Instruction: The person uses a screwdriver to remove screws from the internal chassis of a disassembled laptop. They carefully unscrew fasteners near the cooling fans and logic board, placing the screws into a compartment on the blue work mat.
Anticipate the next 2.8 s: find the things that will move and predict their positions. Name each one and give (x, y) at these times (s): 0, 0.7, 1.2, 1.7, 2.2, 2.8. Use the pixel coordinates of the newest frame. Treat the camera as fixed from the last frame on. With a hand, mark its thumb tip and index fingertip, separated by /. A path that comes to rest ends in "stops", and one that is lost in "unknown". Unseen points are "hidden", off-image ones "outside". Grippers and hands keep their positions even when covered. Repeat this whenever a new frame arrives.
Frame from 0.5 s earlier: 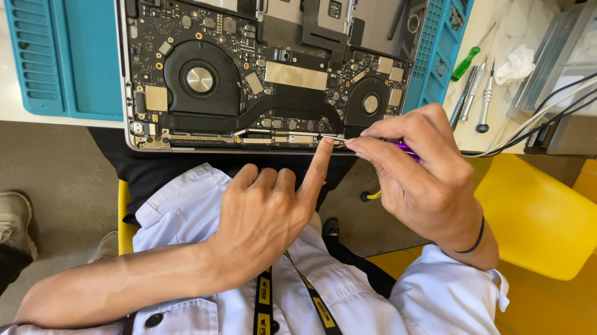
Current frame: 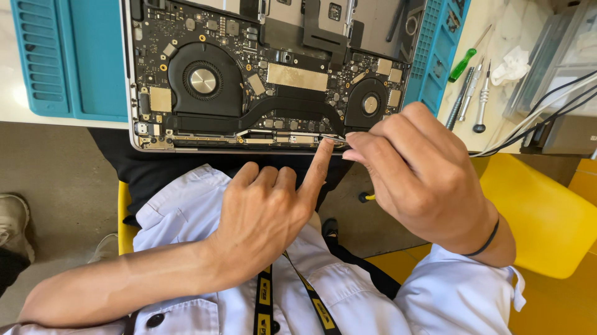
left hand: (288, 181)/(329, 138) (298, 180)/(328, 139) (288, 181)/(325, 139) (286, 182)/(324, 140) (286, 183)/(324, 141) (302, 181)/(326, 140)
right hand: (346, 140)/(360, 137) (332, 143)/(385, 165) (339, 146)/(386, 163) (345, 151)/(368, 132) (332, 144)/(382, 163) (344, 144)/(374, 154)

